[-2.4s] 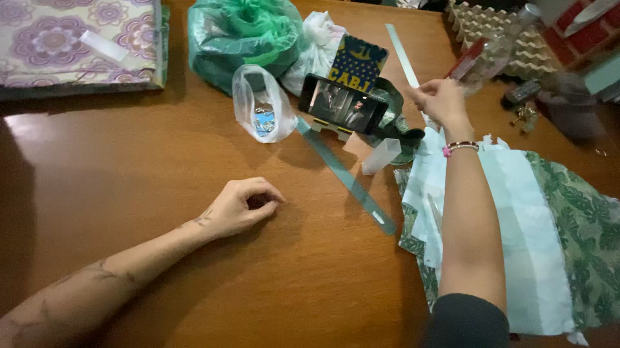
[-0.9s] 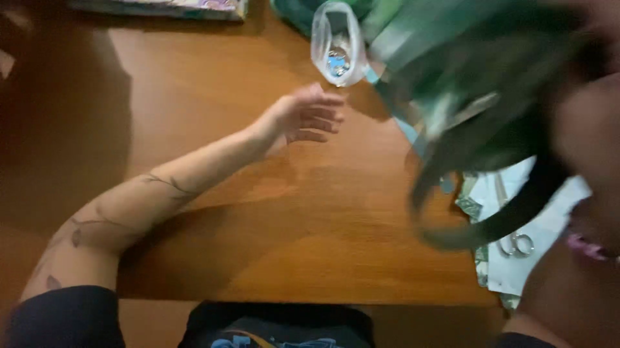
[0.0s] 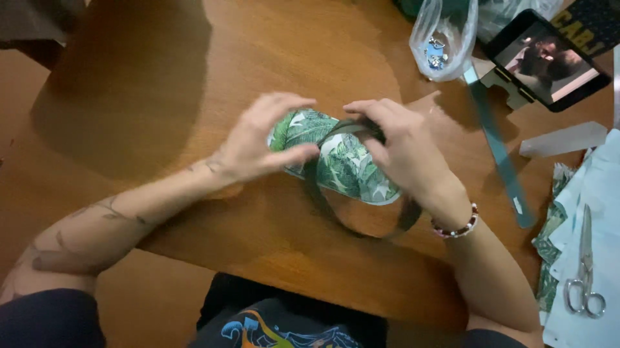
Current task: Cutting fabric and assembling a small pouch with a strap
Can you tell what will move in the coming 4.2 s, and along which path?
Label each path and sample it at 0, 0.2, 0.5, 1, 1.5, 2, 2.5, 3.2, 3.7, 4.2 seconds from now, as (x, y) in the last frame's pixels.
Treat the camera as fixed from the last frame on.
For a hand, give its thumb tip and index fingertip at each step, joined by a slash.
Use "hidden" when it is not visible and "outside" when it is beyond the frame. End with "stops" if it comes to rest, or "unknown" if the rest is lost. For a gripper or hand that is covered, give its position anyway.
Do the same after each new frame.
dark green zipper loop with leaf-print tab: (360, 180) (352, 180) (341, 179) (324, 196) (310, 208) (303, 212) (310, 232) (319, 233) (348, 224) (349, 207)
left hand: (315, 151)/(314, 99) (310, 159)/(324, 118) (288, 153)/(308, 138) (308, 164)/(313, 164) (310, 182)/(311, 164) (313, 190)/(321, 177) (320, 202)/(332, 179) (328, 222)/(346, 211) (323, 232)/(331, 237) (335, 212)/(350, 206)
right hand: (357, 136)/(345, 114) (354, 144)/(337, 115) (399, 157)/(379, 139) (368, 175)/(371, 155) (341, 203)/(342, 191) (339, 184)/(339, 192) (352, 214)/(346, 208) (356, 204)/(345, 196) (381, 180)/(377, 181) (372, 188)/(368, 191)

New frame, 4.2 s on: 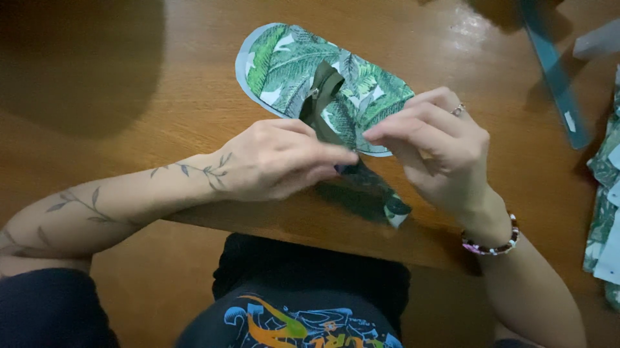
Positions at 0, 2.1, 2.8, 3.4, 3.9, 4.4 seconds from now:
dark green zipper loop with leaf-print tab: (347, 159) (333, 157) (325, 155) (329, 155) (332, 151) (331, 148)
silver metal scissors: hidden (619, 230) (398, 187) (409, 185) (434, 189) (415, 189)
left hand: (330, 169)/(348, 158) (329, 169)/(341, 143) (334, 171)/(345, 148) (330, 154)/(346, 127) (328, 154)/(339, 126) (335, 143)/(331, 141)
right hand: (376, 130)/(370, 135) (550, 219)/(577, 235) (394, 231)/(460, 236) (403, 225)/(467, 235) (422, 231)/(485, 243) (410, 226)/(470, 236)

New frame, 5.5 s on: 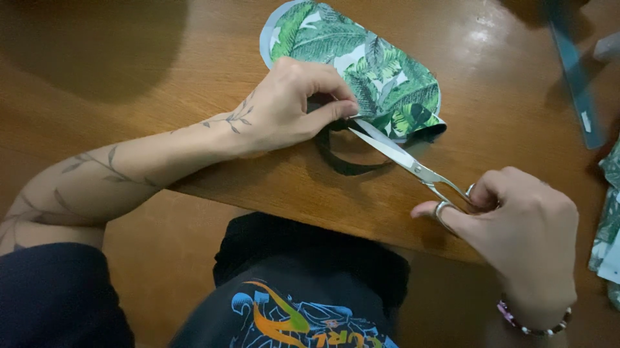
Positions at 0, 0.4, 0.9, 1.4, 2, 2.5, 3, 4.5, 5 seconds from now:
dark green zipper loop with leaf-print tab: (360, 135) (363, 138) (368, 144) (362, 145) (354, 170) (353, 172) (354, 172) (331, 129) (331, 129)
silver metal scissors: (419, 170) (440, 175) (445, 175) (441, 160) (436, 186) (426, 192) (414, 186) hidden hidden
left hand: (357, 108)/(351, 114) (359, 117)/(354, 119) (359, 127)/(350, 131) (357, 135)/(350, 138) (360, 117)/(355, 119) (363, 129)/(359, 127) (364, 134)/(360, 131) outside outside
right hand: (415, 211)/(488, 220) (435, 212)/(519, 233) (444, 215)/(522, 230) (464, 190)/(538, 183) (432, 222)/(515, 231) (422, 237)/(498, 235) (416, 227)/(486, 227) unknown

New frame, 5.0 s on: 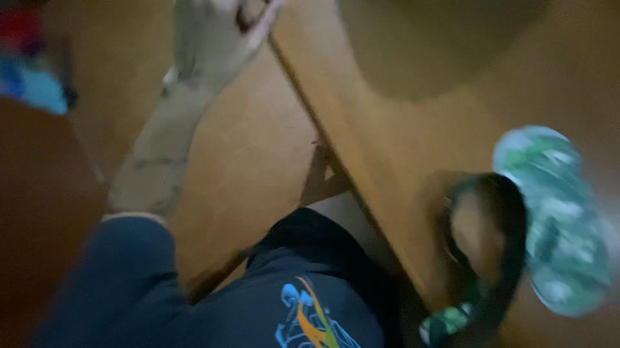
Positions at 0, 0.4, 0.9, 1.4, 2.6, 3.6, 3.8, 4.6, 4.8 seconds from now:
oval leaf-print fabric panel with pale lining: (556, 220) (556, 220) (556, 220) (556, 220) (556, 220) (538, 198) (538, 197) (559, 204) (552, 206)
dark green zipper loop with leaf-print tab: (482, 253) (482, 253) (463, 253) (539, 275) (466, 261) (471, 257) (471, 257) (454, 261) (455, 261)
left hand: (279, 2)/(247, 22) (459, 288)/(516, 273) (485, 293)/(478, 282) outside (489, 215)/(472, 210) (488, 212)/(489, 204) (483, 215)/(485, 208) (447, 223)/(464, 217) (445, 217)/(463, 219)

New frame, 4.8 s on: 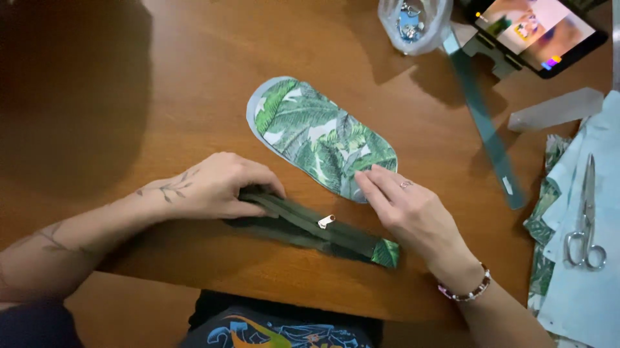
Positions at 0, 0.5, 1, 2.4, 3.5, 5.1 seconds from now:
dark green zipper loop with leaf-print tab: (312, 226) (304, 219) (289, 202) (295, 189) (293, 187) (285, 189)
left hand: (266, 212)/(281, 199) (272, 215)/(283, 179) (255, 154)/(259, 154) (326, 202)/(333, 186) (323, 195)/(328, 188) (13, 261)/(194, 289)
right hand: (382, 182)/(363, 176) (377, 174)/(396, 143) (347, 273)/(342, 186) (366, 205)/(369, 193) (364, 205)/(374, 193) (390, 180)/(389, 183)

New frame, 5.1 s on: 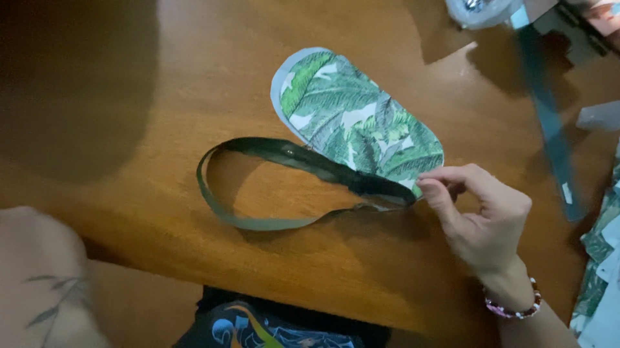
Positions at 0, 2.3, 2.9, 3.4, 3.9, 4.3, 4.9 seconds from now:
right hand: (425, 179)/(424, 183) (434, 170)/(437, 178) (415, 169)/(436, 133) (442, 142)/(446, 135) (455, 140)/(454, 132) (458, 140)/(456, 129) (438, 146)/(450, 130)

